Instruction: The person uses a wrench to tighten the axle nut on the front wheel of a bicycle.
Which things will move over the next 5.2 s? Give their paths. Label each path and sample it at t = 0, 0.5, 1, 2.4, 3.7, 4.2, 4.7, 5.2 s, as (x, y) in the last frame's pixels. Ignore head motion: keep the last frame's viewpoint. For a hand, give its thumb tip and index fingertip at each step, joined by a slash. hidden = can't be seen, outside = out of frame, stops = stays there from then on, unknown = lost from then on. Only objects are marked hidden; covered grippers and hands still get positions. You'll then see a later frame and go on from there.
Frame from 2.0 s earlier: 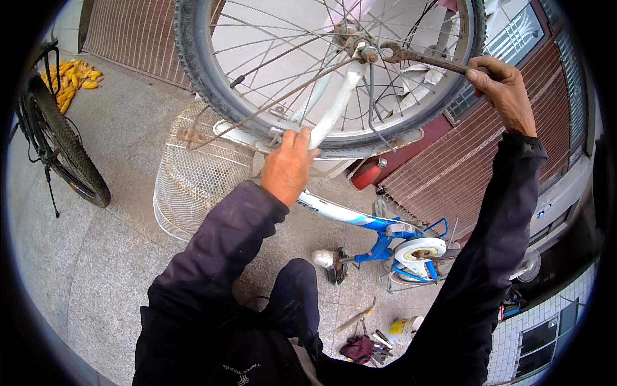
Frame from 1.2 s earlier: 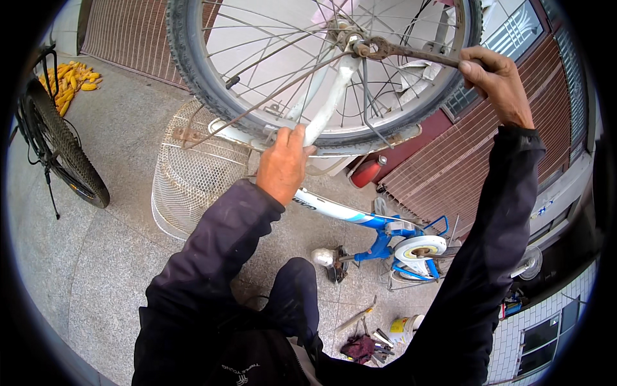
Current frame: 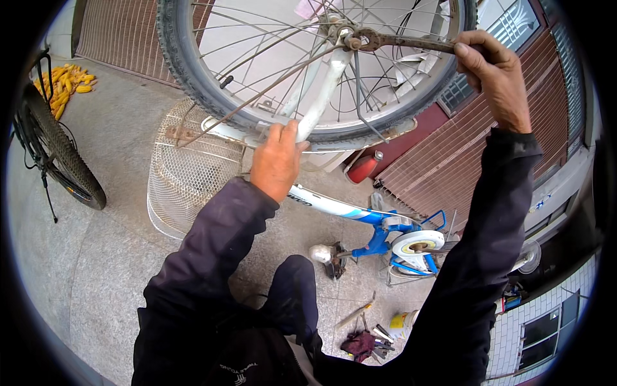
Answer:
rusty open-end wrench: (415, 42) (413, 54) (399, 81) (363, 99) (332, 108) (303, 74) (274, 71) (273, 66)
left hand: (304, 146)/(297, 123) (304, 146)/(298, 124) (305, 147)/(301, 125) (302, 144)/(296, 125) (312, 140)/(299, 130) (317, 151)/(311, 131) (294, 141)/(283, 123) (294, 141)/(285, 121)
right hand: (460, 47)/(454, 44) (457, 63)/(452, 58) (430, 109)/(424, 108) (369, 143)/(355, 143) (308, 140)/(289, 154) (265, 78)/(231, 83) (233, 81)/(208, 85) (231, 65)/(200, 89)

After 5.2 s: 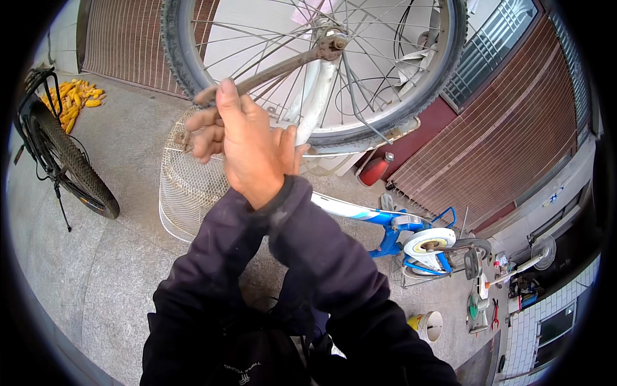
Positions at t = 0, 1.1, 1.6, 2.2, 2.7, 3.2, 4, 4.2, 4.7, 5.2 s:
rusty open-end wrench: (271, 73) (152, 16) (334, 171) (404, 151) (405, 89) (403, 65) (381, 78) (380, 76) (376, 84) (331, 98)
left hand: (301, 145)/(291, 126) (307, 149)/(298, 132) (312, 149)/(302, 134) (332, 127)/(314, 118) (327, 119)/(310, 116) (326, 118)/(309, 117) (328, 119)/(310, 117) (328, 118)/(310, 117) (328, 118)/(311, 117) (329, 129)/(309, 120)
right hand: (231, 75)/(204, 100) outside/(58, 47) (286, 183)/(269, 199) (408, 179)/(398, 181) (429, 115)/(421, 111) (438, 85)/(430, 80) (403, 105)/(393, 107) (402, 99)/(393, 104) (388, 112)/(397, 129) (295, 147)/(310, 149)

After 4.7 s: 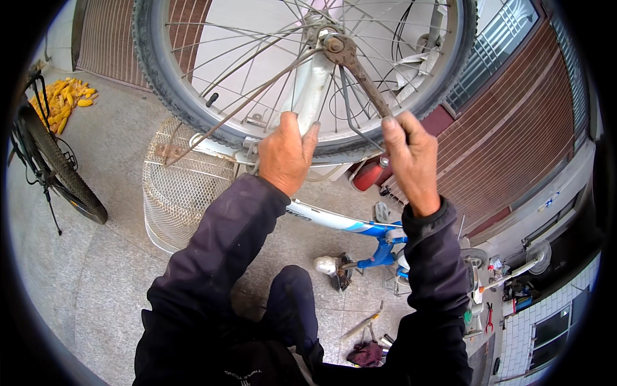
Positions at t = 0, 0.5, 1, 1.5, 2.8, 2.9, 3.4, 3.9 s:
rusty open-end wrench: (369, 90) (318, 105) (322, 130) (373, 118) (370, 87) (367, 94) (323, 106) (319, 111)
left hand: (315, 127)/(296, 125) (316, 138)/(295, 128) (312, 138)/(294, 128) (314, 133)/(298, 125) (312, 133)/(297, 124) (316, 134)/(300, 125) (313, 141)/(294, 129) (316, 135)/(294, 127)
right hand: (382, 122)/(391, 139) (276, 161)/(294, 161) (297, 159)/(290, 162) (376, 150)/(376, 170) (381, 107)/(387, 138) (371, 119)/(377, 148) (314, 140)/(295, 164) (312, 150)/(297, 166)

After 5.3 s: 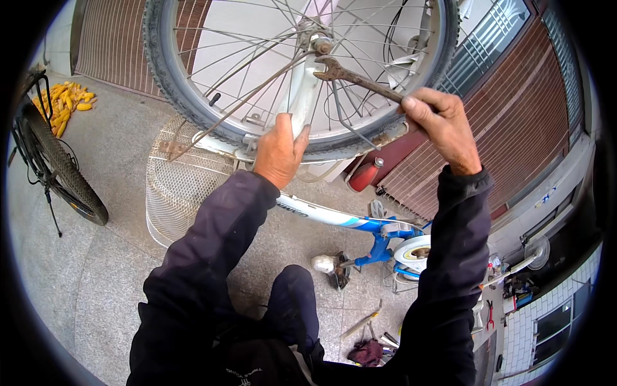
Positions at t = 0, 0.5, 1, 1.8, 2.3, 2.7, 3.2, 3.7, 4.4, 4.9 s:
rusty open-end wrench: (376, 88) (390, 61) (392, 36) (387, 12) (380, 72) (367, 83) (363, 83) (287, 126) (368, 90) (378, 77)
right hand: (405, 100)/(403, 114) (423, 70)/(423, 85) (429, 31)/(430, 33) outside (405, 78)/(400, 92) (380, 106)/(378, 120) (374, 99)/(369, 112) (314, 133)/(315, 137) (379, 104)/(373, 121) (392, 91)/(389, 103)

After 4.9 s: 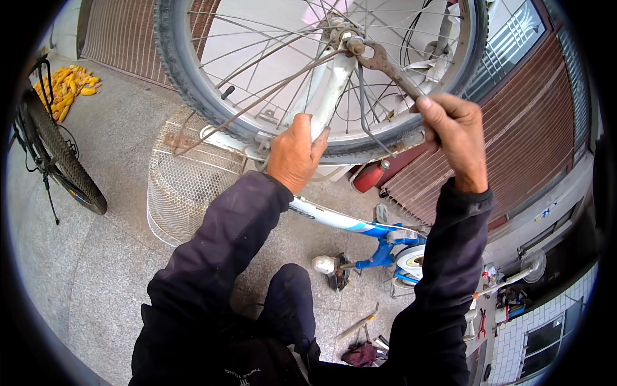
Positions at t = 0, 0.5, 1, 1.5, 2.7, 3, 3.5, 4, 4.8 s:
rusty open-end wrench: (405, 84) (417, 51) (405, 44) (402, 43) (395, 69) (394, 73) (436, 62) (407, 72) (406, 62)
right hand: (420, 100)/(413, 112) (438, 61)/(446, 58) (422, 37)/(438, 51) (415, 53)/(450, 53) (399, 78)/(424, 100) (397, 90)/(422, 97) (435, 83)/(455, 92) (414, 97)/(432, 103) (413, 85)/(429, 89)

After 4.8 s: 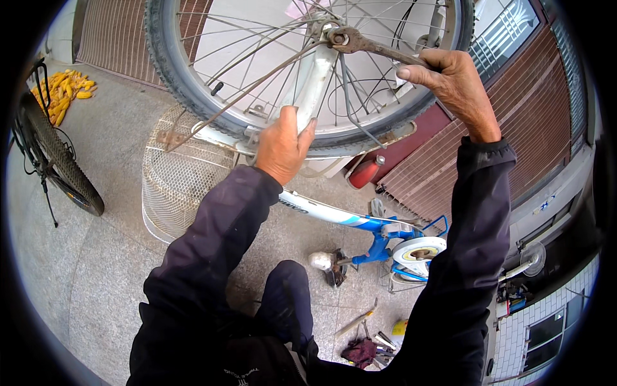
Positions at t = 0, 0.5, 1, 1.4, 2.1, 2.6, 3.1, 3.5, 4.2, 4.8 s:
rusty open-end wrench: (391, 53) (391, 53) (391, 40) (385, 60) (384, 61) (379, 64) (365, 78) (345, 89) (377, 100) (392, 54)
right hand: (398, 75)/(416, 79) (403, 70)/(420, 74) (405, 58)/(426, 56) (390, 73)/(409, 94) (383, 75)/(413, 94) (383, 75)/(408, 97) (363, 91)/(375, 121) (336, 102)/(343, 129) (380, 116)/(403, 135) (404, 69)/(434, 84)

